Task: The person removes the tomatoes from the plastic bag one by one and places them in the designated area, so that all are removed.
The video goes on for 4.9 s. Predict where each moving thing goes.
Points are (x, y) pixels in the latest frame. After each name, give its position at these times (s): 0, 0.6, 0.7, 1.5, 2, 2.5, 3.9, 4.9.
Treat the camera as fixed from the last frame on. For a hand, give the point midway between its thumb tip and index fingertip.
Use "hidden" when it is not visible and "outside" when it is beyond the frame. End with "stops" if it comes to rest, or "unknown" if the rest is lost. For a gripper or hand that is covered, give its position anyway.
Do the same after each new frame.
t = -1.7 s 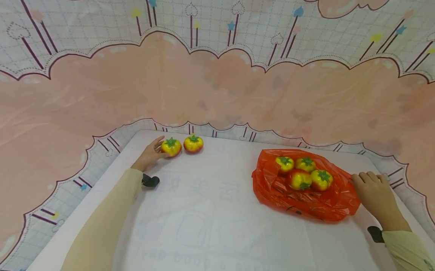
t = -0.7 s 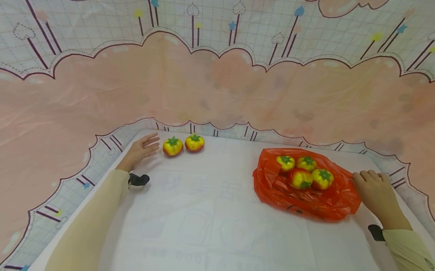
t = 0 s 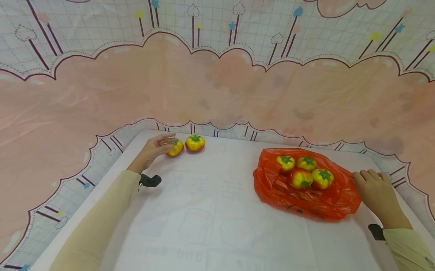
left hand: (171, 141) (206, 145) (213, 145) (263, 152) (283, 155) (297, 163) (300, 179) (299, 179)

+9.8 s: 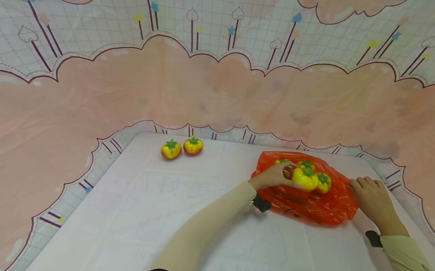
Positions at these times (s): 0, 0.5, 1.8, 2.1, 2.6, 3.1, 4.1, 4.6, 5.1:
yellow-red tomato: (304, 178) (293, 170) (251, 147) (241, 146) (231, 144) (224, 146) (222, 148) stops
left hand: (294, 176) (284, 169) (243, 146) (234, 145) (224, 144) (217, 145) stops
right hand: (346, 188) (346, 188) (345, 186) (344, 186) (342, 185) stops

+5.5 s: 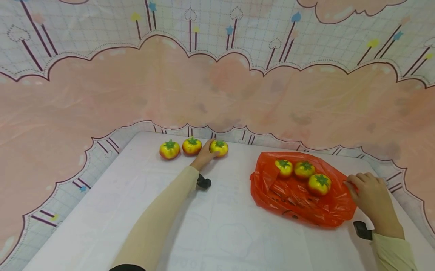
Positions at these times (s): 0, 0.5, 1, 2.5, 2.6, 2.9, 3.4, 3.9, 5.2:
left hand: (212, 145) (216, 143) (222, 136) (277, 170) (276, 169) (275, 166) (275, 164) (277, 157) (280, 164)

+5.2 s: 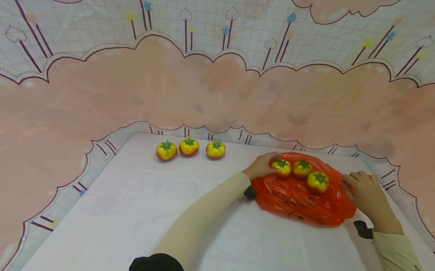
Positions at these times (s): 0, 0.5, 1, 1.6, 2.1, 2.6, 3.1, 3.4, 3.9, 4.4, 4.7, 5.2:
left hand: (277, 164) (273, 166) (275, 166) (282, 153) (287, 159) (280, 164) (277, 166) (276, 168) (277, 170) (276, 171) (276, 170) (276, 166)

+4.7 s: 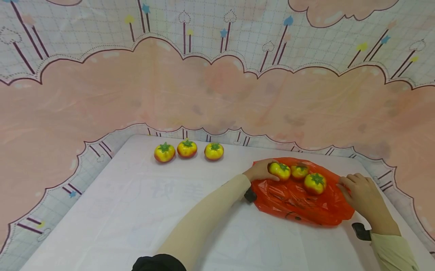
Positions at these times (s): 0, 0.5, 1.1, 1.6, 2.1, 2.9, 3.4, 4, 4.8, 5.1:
yellow-red tomato: (279, 172) (279, 167) (278, 160) (278, 157) (273, 154) (252, 151) (234, 154) (209, 155) (176, 161) (172, 164)
left hand: (275, 171) (274, 167) (274, 161) (273, 158) (267, 154) (246, 150) (229, 153) (204, 154) (171, 160) (167, 163)

